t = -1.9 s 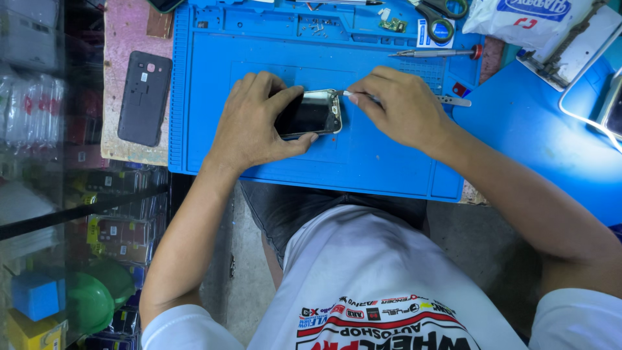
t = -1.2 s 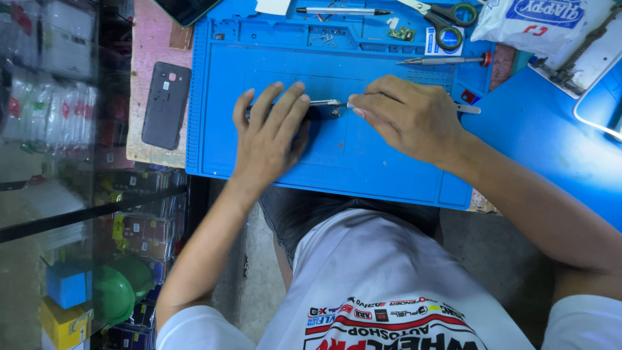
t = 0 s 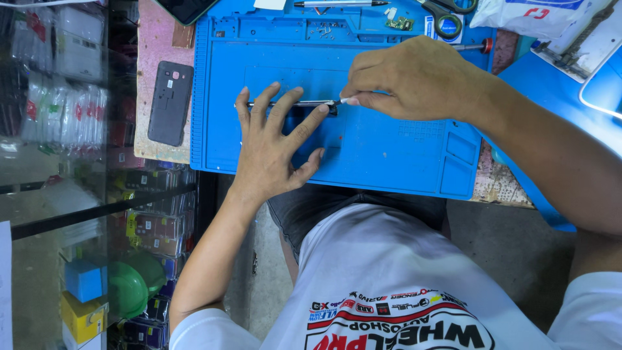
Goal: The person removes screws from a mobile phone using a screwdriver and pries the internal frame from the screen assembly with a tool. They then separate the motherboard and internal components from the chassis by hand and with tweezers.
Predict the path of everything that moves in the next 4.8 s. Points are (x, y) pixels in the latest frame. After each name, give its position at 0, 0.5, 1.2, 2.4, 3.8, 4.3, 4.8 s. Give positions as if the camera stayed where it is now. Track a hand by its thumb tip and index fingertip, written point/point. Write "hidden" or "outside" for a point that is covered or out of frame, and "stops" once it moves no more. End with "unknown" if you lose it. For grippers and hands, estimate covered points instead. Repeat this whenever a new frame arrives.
smartphone body with black screen: (294, 107) (291, 107) (293, 111) (302, 112) (318, 92) (307, 86) (264, 108)
silver phone mid-frame: (296, 103) (293, 104) (295, 108) (308, 111) (324, 92) (317, 83) (264, 108)
silver craft knife: (350, 100) (340, 107) (339, 115) (346, 122) (378, 91) (394, 95) (389, 99)
left hand: (320, 153)/(326, 110) (317, 141)/(317, 109) (307, 144)/(317, 113) (306, 139)/(312, 120) (337, 115)/(329, 67) (321, 114)/(308, 54) (202, 74)/(291, 66)
right hand: (354, 106)/(350, 98) (354, 115)/(346, 103) (339, 118)/(344, 113) (348, 130)/(353, 123) (381, 99)/(384, 87) (397, 105)/(393, 89) (386, 107)/(385, 90)

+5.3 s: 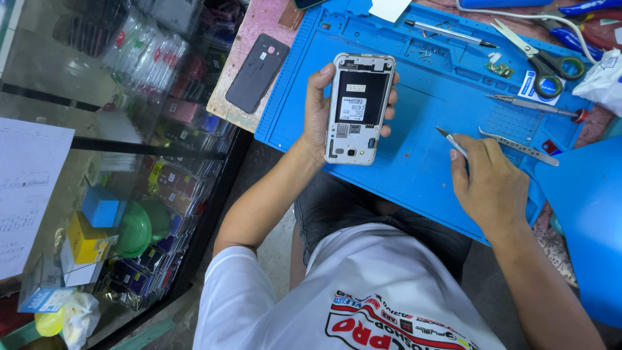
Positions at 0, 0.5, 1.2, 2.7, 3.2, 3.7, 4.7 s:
smartphone body with black screen: (360, 109) (414, 141) (420, 149) (427, 149) (424, 147) (421, 149) (430, 152)
silver phone mid-frame: (360, 109) (429, 143) (434, 153) (433, 141) (429, 139) (426, 139) (440, 145)
silver craft knife: (457, 146) (496, 146) (489, 168) hidden hidden hidden (465, 146)
left hand: (324, 66)/(397, 76) (423, 170)/(431, 119) (411, 178)/(429, 120) (441, 171)/(412, 124) (443, 169)/(409, 123) (439, 170)/(410, 124) (434, 177)/(429, 124)
right hand: (453, 154)/(458, 141) (497, 148)/(507, 132) (492, 178)/(492, 163) (464, 164)/(465, 150) (456, 165)/(462, 147) (465, 163)/(465, 153) (464, 150)/(460, 142)

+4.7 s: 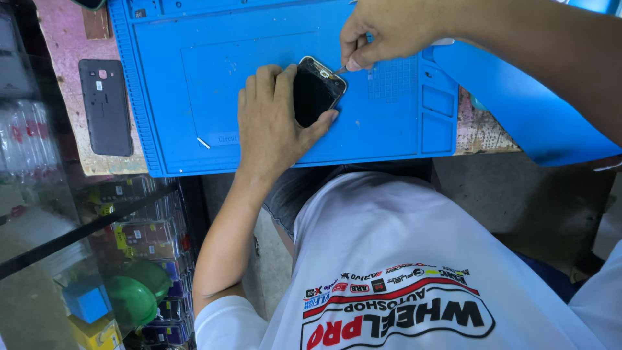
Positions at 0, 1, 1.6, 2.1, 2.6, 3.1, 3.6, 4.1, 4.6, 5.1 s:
smartphone body with black screen: (313, 95) (239, 111) (259, 109) (317, 177) (318, 136) (318, 136) (324, 130) (323, 122) (315, 128) (309, 76)
silver phone mid-frame: (319, 83) (239, 111) (259, 109) (317, 177) (318, 136) (318, 136) (324, 130) (323, 122) (315, 128) (309, 76)
silver craft knife: (348, 67) (348, 18) (354, 4) outside stops
curved metal tweezers: (442, 42) (442, 42) (442, 42) (394, 46) (316, 95) (309, 93) (313, 106) (312, 100) (341, 88) (349, 79)
left hand: (333, 118)/(293, 67) (181, 92)/(266, 59) (212, 84)/(268, 62) (285, 150)/(342, 146) (281, 124)/(333, 118) (278, 126)/(342, 117) (287, 124)/(338, 107) (289, 116)/(333, 100) (284, 120)/(328, 121) (272, 80)/(260, 41)
right hand: (352, 70)/(346, 61) (371, 34)/(353, 18) (377, 27)/(374, 10) (399, 57)/(405, 47) (324, 105)/(325, 92) (310, 86)/(316, 77) (324, 118)/(329, 110) (321, 105)/(322, 98) (357, 94)/(365, 82) (359, 86)/(368, 79)

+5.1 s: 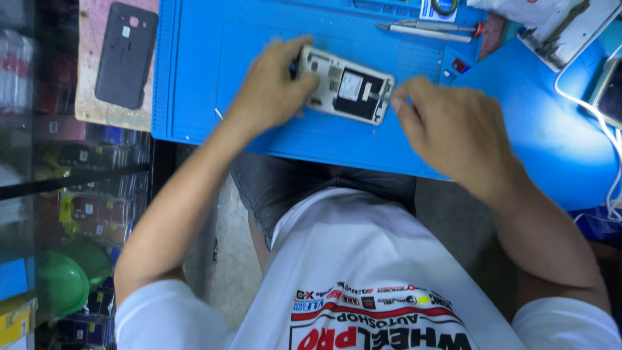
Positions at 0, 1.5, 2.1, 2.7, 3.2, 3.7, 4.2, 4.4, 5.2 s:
smartphone body with black screen: (345, 86) (334, 70) (340, 77) (347, 36) outside (337, 12) (339, 30) (339, 30) (337, 44)
silver phone mid-frame: (345, 86) (334, 70) (340, 77) (348, 30) outside (337, 12) (339, 30) (339, 30) (337, 44)
curved metal tweezers: (391, 95) hidden (362, 96) (388, 89) (413, 84) hidden hidden hidden hidden
left hand: (313, 79)/(310, 43) (310, 92)/(317, 36) (312, 98)/(320, 36) (317, 25)/outside (340, 8)/outside outside (370, 25)/outside (370, 31)/outside (370, 47)/outside
right hand: (398, 104)/(404, 100) (355, 90)/(361, 87) (375, 96)/(380, 90) (371, 67)/(371, 53) outside (359, 45)/(351, 30) (369, 64)/(362, 20) (368, 69)/(360, 22) (361, 81)/(361, 39)

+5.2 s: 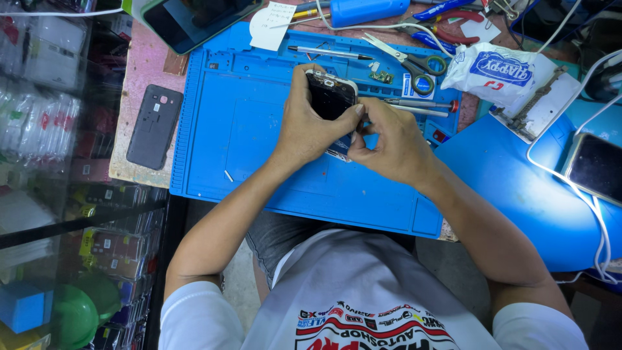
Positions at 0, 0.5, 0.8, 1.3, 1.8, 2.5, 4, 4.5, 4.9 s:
smartphone body with black screen: (332, 107) (337, 115) (335, 120) (340, 123) (325, 124) (328, 150) (338, 151) (342, 163) (343, 168)
silver phone mid-frame: (332, 107) (339, 107) (338, 112) (343, 116) (334, 119) (333, 145) (347, 147) (351, 159) (350, 163)
left hand: (359, 110)/(328, 73) (365, 136)/(326, 70) (359, 145)/(329, 75) (358, 149)/(337, 75) (346, 147)/(323, 82) (343, 170)/(317, 120) (351, 165)/(335, 139) (357, 177)/(341, 149) (359, 184)/(339, 115)
right hand: (354, 136)/(352, 103) (359, 146)/(364, 126) (352, 155)/(357, 130) (349, 157)/(354, 129) (350, 160)/(353, 132) (357, 165)/(335, 125) (369, 180)/(348, 123) (357, 175)/(353, 138) (357, 175)/(354, 140)

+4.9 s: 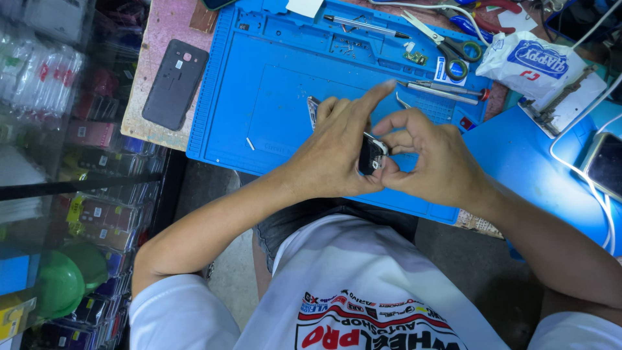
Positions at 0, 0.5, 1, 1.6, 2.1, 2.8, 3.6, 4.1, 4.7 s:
smartphone body with black screen: (367, 154) (369, 168) (374, 176) (376, 179) (360, 196) (340, 170) (341, 140) (319, 113) (319, 113)
silver phone mid-frame: (376, 149) (378, 165) (383, 175) (386, 178) (372, 197) (383, 193) (455, 105) (424, 153) (323, 180)
small dark flex cable: hidden hidden hidden hidden hidden hidden (362, 196) (362, 196) (281, 168)
left hand: (382, 172)/(374, 96) (380, 188)/(394, 112) (380, 198)/(395, 149) (379, 198)/(397, 157) (367, 226)/(394, 171) (327, 184)/(338, 137) (332, 135)/(330, 101) (348, 174)/(366, 156) (274, 176)/(271, 171)
right hand: (380, 162)/(382, 125) (377, 183)/(377, 159) (379, 192)/(381, 169) (380, 194)/(379, 165) (377, 222)/(376, 198) (392, 202)/(397, 191) (470, 92)/(472, 90) (429, 171)/(426, 159) (319, 189)/(326, 171)

